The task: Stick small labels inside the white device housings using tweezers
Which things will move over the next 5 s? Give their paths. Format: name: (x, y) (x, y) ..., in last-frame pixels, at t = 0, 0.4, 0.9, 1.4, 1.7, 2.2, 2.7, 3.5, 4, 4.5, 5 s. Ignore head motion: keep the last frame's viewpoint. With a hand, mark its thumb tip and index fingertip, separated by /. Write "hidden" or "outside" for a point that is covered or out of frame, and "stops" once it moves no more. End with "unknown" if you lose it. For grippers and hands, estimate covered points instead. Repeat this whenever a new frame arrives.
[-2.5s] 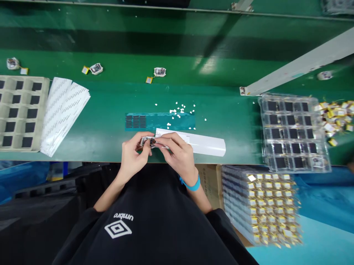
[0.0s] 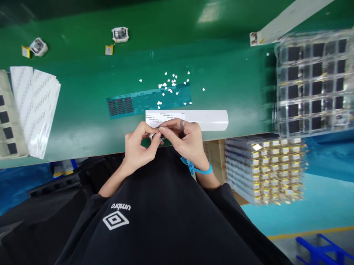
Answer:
white device housing with yellow battery: (157, 137) (182, 134) (175, 131) (181, 132) (181, 131) (182, 125) (179, 126) (173, 126) (171, 126) (154, 127) (129, 114)
metal tweezers: (180, 127) (228, 122) (217, 126) (213, 127) (218, 128) (231, 120) (217, 119) (207, 118) (206, 120) (169, 109) (145, 102)
left hand: (160, 133)/(155, 136) (181, 132)/(187, 132) (175, 128)/(179, 124) (180, 130)/(185, 128) (180, 130)/(185, 127) (186, 128)/(192, 118) (186, 135)/(190, 116) (180, 135)/(184, 117) (173, 130)/(181, 116) (155, 128)/(158, 116) (128, 113)/(133, 111)
right hand: (157, 129)/(158, 130) (233, 103)/(194, 125) (210, 119)/(202, 124) (206, 122)/(196, 126) (211, 122)/(200, 126) (228, 112)/(207, 121) (211, 113)/(195, 121) (203, 112)/(187, 122) (199, 115)/(186, 122) unknown

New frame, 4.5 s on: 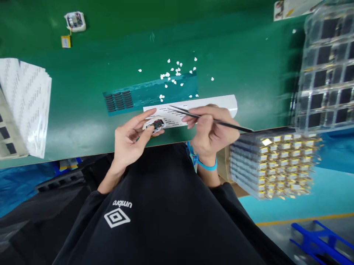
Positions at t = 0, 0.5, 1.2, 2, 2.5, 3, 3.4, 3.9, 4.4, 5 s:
white device housing with yellow battery: (155, 125) (133, 110) (139, 107) (137, 102) (136, 104) (141, 109) (143, 109) (144, 111) (144, 112) (144, 116)
metal tweezers: (171, 105) (144, 96) (135, 84) (159, 141) (157, 138) (163, 140) (167, 139) (172, 139) (172, 141) (173, 145)
left hand: (156, 127)/(159, 113) (126, 110)/(131, 106) (128, 109)/(134, 108) (130, 104)/(126, 111) (134, 104)/(125, 115) (139, 107)/(130, 116) (140, 106)/(135, 107) (140, 110)/(132, 102) (140, 112)/(132, 106) (143, 116)/(136, 110)

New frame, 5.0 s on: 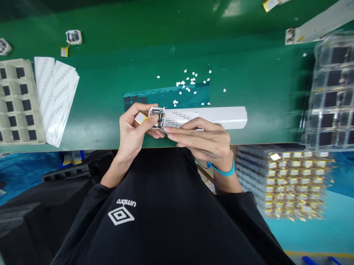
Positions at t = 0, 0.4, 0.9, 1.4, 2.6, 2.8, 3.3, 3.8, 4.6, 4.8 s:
white device housing with yellow battery: (157, 118) (165, 105) (165, 14) (146, 22) stops
white device housing with yellow battery: outside outside outside outside (172, 116) (166, 115) (147, 117) (151, 123) (155, 123) (156, 122)
metal tweezers: (189, 144) (228, 134) (218, 135) (220, 133) (188, 125) (182, 127) (170, 133) (179, 128) (198, 105) (210, 79)
left hand: (163, 115)/(156, 110) (173, 103)/(166, 93) (171, 12)/outside outside (176, 111)/(173, 109) (170, 112)/(170, 109) (156, 111)/(160, 111) (160, 118)/(164, 118) (165, 119)/(167, 118) (165, 118)/(166, 115)
right hand: (176, 140)/(164, 136) (212, 131)/(216, 122) (207, 129)/(205, 122) (212, 127)/(206, 118) (176, 117)/(172, 114) (173, 116)/(167, 113) (167, 121)/(155, 119) (166, 117)/(161, 116) (181, 100)/(174, 99) (201, 80)/(194, 61)

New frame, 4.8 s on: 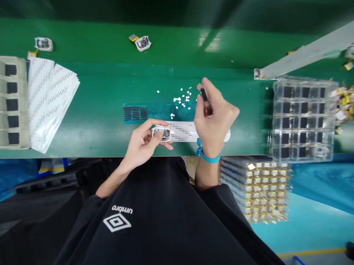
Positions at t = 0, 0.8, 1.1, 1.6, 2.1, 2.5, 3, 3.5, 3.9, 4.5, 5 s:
white device housing with yellow battery: (161, 134) (166, 135) (168, 136) (170, 137) (174, 143) (176, 146) (188, 138) (189, 135) (190, 135) (196, 133) (201, 133)
metal tweezers: (205, 99) (177, 142) (174, 143) (179, 142) (184, 153) (195, 136) (233, 140) (221, 130) (220, 127) (227, 127) (233, 139)
left hand: (168, 130)/(167, 126) (173, 134)/(167, 130) (175, 134)/(165, 132) (175, 137)/(168, 134) (183, 138)/(170, 138) (181, 143)/(176, 142) (185, 137)/(188, 138) (179, 131)/(183, 131) (183, 132)/(186, 132) (185, 130)/(188, 130) (198, 140)/(199, 125)
right hand: (198, 99)/(193, 84) (179, 132)/(168, 129) (178, 133)/(168, 125) (177, 135)/(168, 132) (187, 139)/(173, 137) (177, 141)/(176, 142) (251, 129)/(213, 140) (218, 124)/(205, 126) (218, 122)/(205, 125) (229, 121)/(211, 124) (235, 133)/(217, 135)

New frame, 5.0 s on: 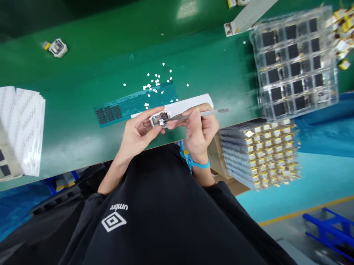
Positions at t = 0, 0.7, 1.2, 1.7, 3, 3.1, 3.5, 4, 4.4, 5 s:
white device housing with yellow battery: (159, 119) (156, 127) (156, 128) (156, 131) (156, 136) (157, 137) (156, 135) (156, 125) (142, 112) (91, 36)
metal tweezers: (197, 115) (185, 117) (186, 117) (188, 121) (212, 133) (213, 130) (212, 128) (201, 117) (196, 116) (194, 121)
left hand: (167, 126)/(166, 110) (159, 137)/(161, 116) (159, 138)/(162, 115) (154, 135)/(161, 118) (155, 139)/(162, 127) (154, 137)/(163, 126) (155, 132)/(162, 125) (159, 130)/(160, 117) (144, 108)/(141, 101) (129, 26)/(127, 26)
right hand: (194, 109)/(184, 115) (178, 115)/(171, 121) (176, 114)/(171, 120) (177, 121)/(170, 125) (210, 132)/(194, 131) (211, 129)/(196, 128) (207, 125)/(192, 124) (197, 114)/(187, 115) (190, 113)/(179, 118) (190, 117)/(178, 129)

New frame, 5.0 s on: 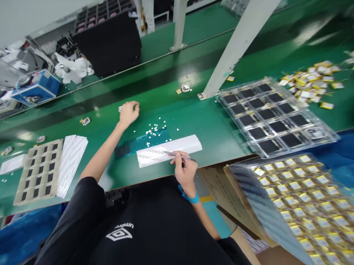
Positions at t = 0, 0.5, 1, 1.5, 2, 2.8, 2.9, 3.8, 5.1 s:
white device housing with yellow battery: (122, 109) (116, 113) stops
white device housing with yellow battery: (186, 88) (182, 88) (148, 124) (117, 156) (120, 156) (126, 158) (127, 158) (130, 159) (140, 162)
metal tweezers: (181, 156) (182, 150) (186, 156) (143, 153) (146, 162) (150, 163) (149, 162) (151, 169) (159, 154)
left hand: (141, 104)/(141, 103) (187, 88)/(183, 84) (153, 117)/(157, 115) (126, 154)/(131, 150) (129, 154)/(130, 155) (135, 156)/(138, 154) (136, 155)/(139, 154) (139, 157)/(141, 154) (151, 162)/(148, 159)
right hand: (176, 152)/(171, 163) (184, 148)/(176, 159) (191, 146)/(178, 157) (132, 153)/(134, 153) (138, 155)/(134, 155) (140, 159)/(138, 158) (142, 157)/(140, 157) (152, 159)/(139, 155) (151, 152)/(152, 161)

